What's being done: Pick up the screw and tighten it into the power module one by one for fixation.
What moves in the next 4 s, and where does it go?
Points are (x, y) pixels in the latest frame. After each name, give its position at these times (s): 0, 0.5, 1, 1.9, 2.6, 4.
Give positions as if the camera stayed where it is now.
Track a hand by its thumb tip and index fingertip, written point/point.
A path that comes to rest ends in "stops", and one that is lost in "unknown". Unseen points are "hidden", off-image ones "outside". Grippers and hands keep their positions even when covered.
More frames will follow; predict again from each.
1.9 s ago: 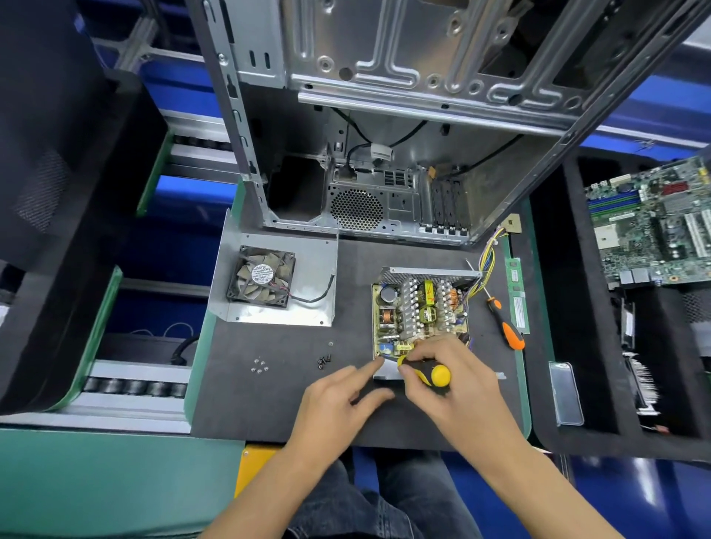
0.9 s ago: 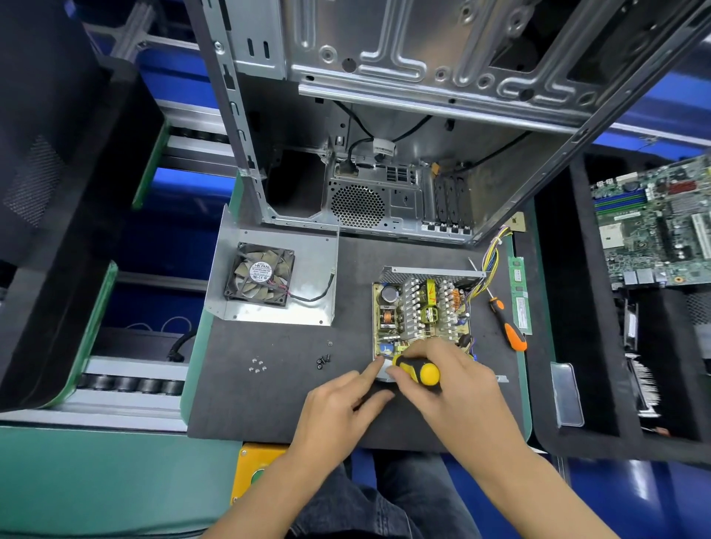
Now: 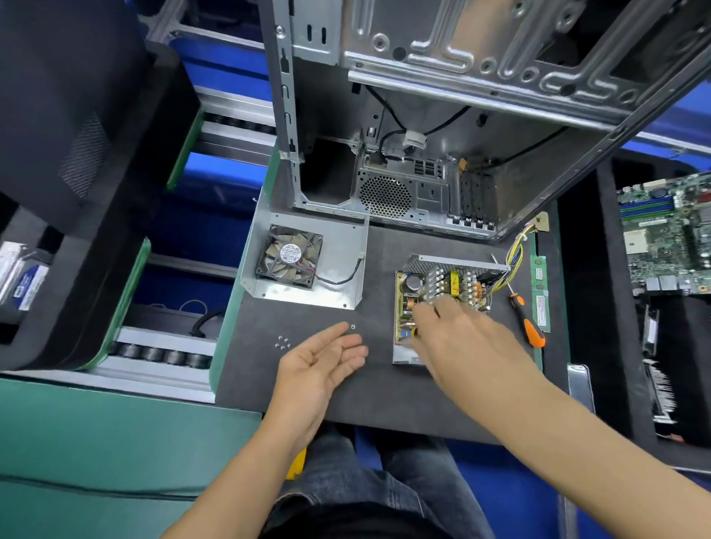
yellow and black screwdriver: hidden hidden hidden (491, 315) (484, 316) (478, 261)
open power supply module with circuit board and wires: (440, 302) (440, 302) (440, 302) (440, 302) (440, 302) (449, 318)
left hand: (338, 347)/(348, 329) (335, 313)/(346, 321) (352, 322)/(357, 319) (391, 321)/(399, 311) (394, 318)/(403, 311) (429, 356)/(419, 376)
right hand: (417, 348)/(431, 336) (463, 368)/(437, 347) (486, 384)/(451, 362) (514, 295)/(527, 330) (504, 293)/(523, 333) (470, 240)/(479, 260)

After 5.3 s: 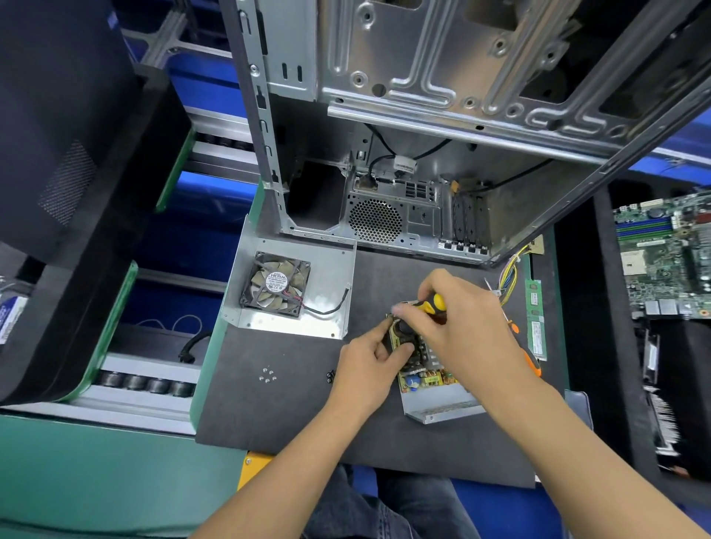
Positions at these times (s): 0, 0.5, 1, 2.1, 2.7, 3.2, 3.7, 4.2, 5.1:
yellow and black screwdriver: (427, 306) (411, 315) hidden hidden (436, 312) (498, 351) (496, 354) (490, 349) (607, 349)
open power supply module with circuit board and wires: (437, 367) (433, 369) (439, 356) (439, 356) (439, 356) (439, 356) (439, 356) (439, 356) (445, 343)
small silver screw: hidden hidden hidden hidden hidden (399, 342) (407, 346) (412, 350) (512, 318)
left hand: (410, 340)/(416, 319) (403, 340)/(401, 311) (360, 359)/(368, 344) (359, 348)/(371, 350) (367, 348)/(374, 343) (393, 349)/(401, 339) (403, 353)/(407, 341) (406, 352)/(413, 341) (469, 412)/(464, 397)
right hand: (397, 307)/(426, 301) (415, 312)/(414, 300) (412, 299)/(419, 293) (427, 311)/(412, 300) (426, 310)/(431, 306) (518, 330)/(502, 362) (516, 334)/(498, 362) (505, 323)/(490, 350) (631, 334)/(615, 352)

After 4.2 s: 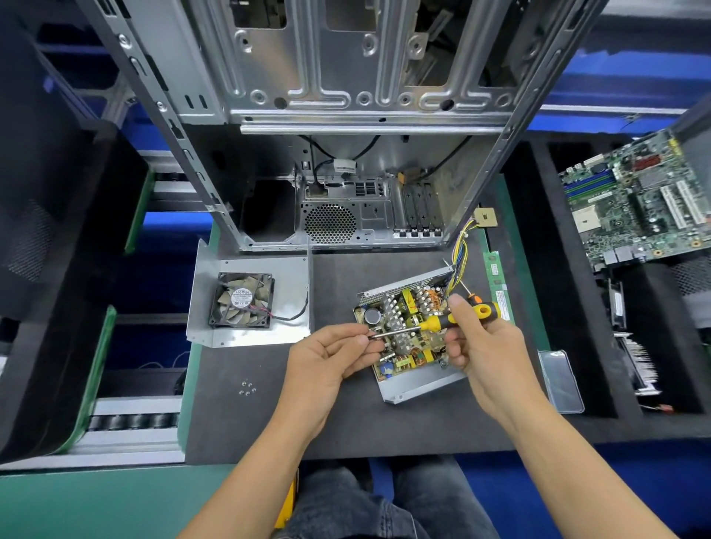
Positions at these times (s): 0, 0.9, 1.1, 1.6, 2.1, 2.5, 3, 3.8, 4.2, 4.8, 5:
yellow and black screwdriver: (442, 321) (553, 301) (551, 310) (490, 344) (473, 345) (467, 345) (439, 348) hidden hidden hidden hidden
open power supply module with circuit board and wires: (410, 335) (414, 326) (394, 321) (389, 314) stops
small silver screw: (370, 336) (465, 290) (466, 305) hidden hidden hidden hidden hidden hidden hidden hidden
left hand: (364, 339)/(370, 327) (434, 384)/(430, 372) (375, 372)/(370, 366) (406, 386)/(398, 339) (404, 376)/(396, 336) (402, 375)/(396, 336) (407, 386)/(401, 341) (407, 404)/(397, 350) stops
right hand: (451, 294)/(442, 322) (572, 283)/(560, 302) (573, 291)/(559, 311) (486, 326)/(487, 341) (465, 330)/(474, 350) (452, 333)/(466, 352) (414, 351)/(433, 343) (433, 358)/(416, 342) (439, 351)/(426, 337) (415, 351)/(433, 337) (453, 354)/(431, 340)

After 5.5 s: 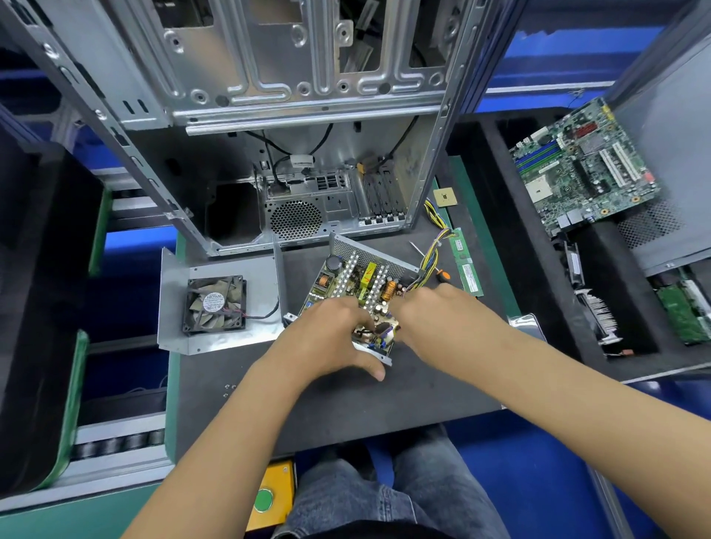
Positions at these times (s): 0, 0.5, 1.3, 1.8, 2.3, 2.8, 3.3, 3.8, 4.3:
yellow and black screwdriver: hidden hidden hidden (404, 331) (407, 334) (404, 334) (402, 334) (420, 323) (447, 277)
left hand: (386, 380)/(372, 331) (325, 296)/(341, 260) (333, 287)/(346, 271) (333, 276)/(341, 273) (335, 285)/(343, 275) (337, 278)/(343, 273) (338, 279)/(344, 277) (341, 284)/(346, 278) (347, 276)/(355, 273)
right hand: (403, 321)/(401, 319) (418, 325)/(398, 317) (404, 320)/(407, 323) (412, 329)/(401, 324) (425, 337)/(411, 325) (435, 337)/(401, 324) (415, 333)/(399, 318) (396, 321)/(415, 318) (466, 254)/(463, 279)

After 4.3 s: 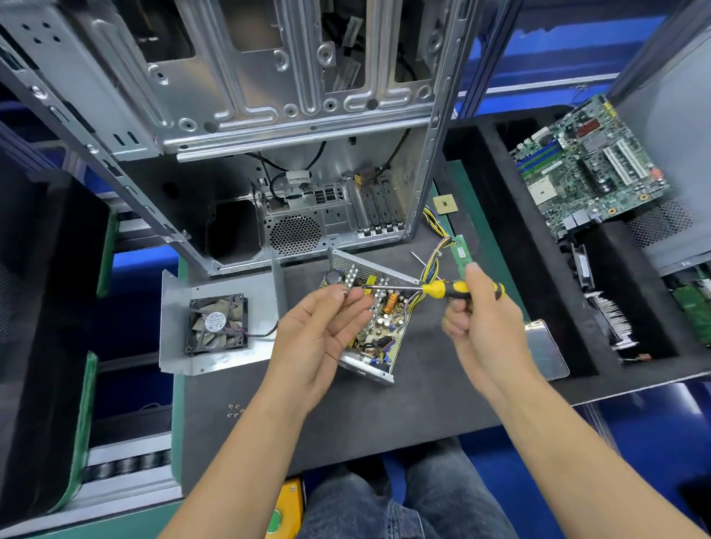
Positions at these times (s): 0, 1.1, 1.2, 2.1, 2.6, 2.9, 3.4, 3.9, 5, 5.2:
yellow and black screwdriver: (447, 289) (429, 299) (429, 301) (531, 284) (503, 295) (479, 290) (470, 288) (467, 285) (463, 286) (461, 287)
small silver screw: (347, 289) (353, 295) (355, 295) (454, 246) (433, 291) (423, 296) hidden hidden hidden hidden
left hand: (343, 293)/(351, 290) (346, 295)/(352, 292) (350, 295)/(354, 292) (442, 274)/(410, 266) (415, 254)/(394, 261) stops
right hand: (464, 265)/(463, 291) (447, 279)/(439, 296) (447, 281)/(437, 296) (558, 273)/(541, 288) (525, 276)/(516, 301) (486, 269)/(489, 294) (465, 272)/(474, 292) (457, 270)/(468, 290) (445, 277)/(463, 288) (442, 277)/(460, 287)

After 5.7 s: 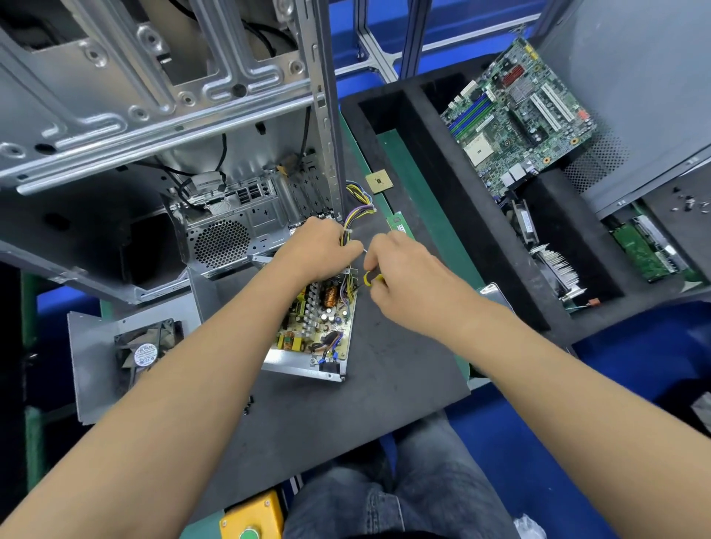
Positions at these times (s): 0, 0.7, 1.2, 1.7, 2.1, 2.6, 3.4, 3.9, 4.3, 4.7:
yellow and black screwdriver: (372, 277) (362, 275) (352, 275) (361, 273) (361, 273) (359, 275) (364, 282) (371, 279) (399, 285) (431, 292)
open power supply module with circuit board and wires: (315, 318) (318, 318) (319, 317) (319, 315) (321, 315) (320, 315) (322, 317) (323, 318) (322, 318) (292, 326)
left hand: (351, 242)/(329, 256) (346, 244)/(327, 254) (350, 240)/(328, 254) (342, 245)/(332, 257) (347, 247)/(334, 257) (341, 248)/(329, 257) (349, 245)/(330, 256) (352, 245)/(330, 257) (350, 245)/(330, 257) (300, 243)/(298, 247)
right hand: (375, 273)/(370, 262) (366, 274)/(366, 259) (355, 270)/(373, 253) (365, 272)/(364, 250) (387, 262)/(363, 248) (373, 258)/(363, 250) (378, 277)/(374, 265) (380, 278)/(387, 270) (375, 277)/(373, 276) (395, 306)/(441, 322)

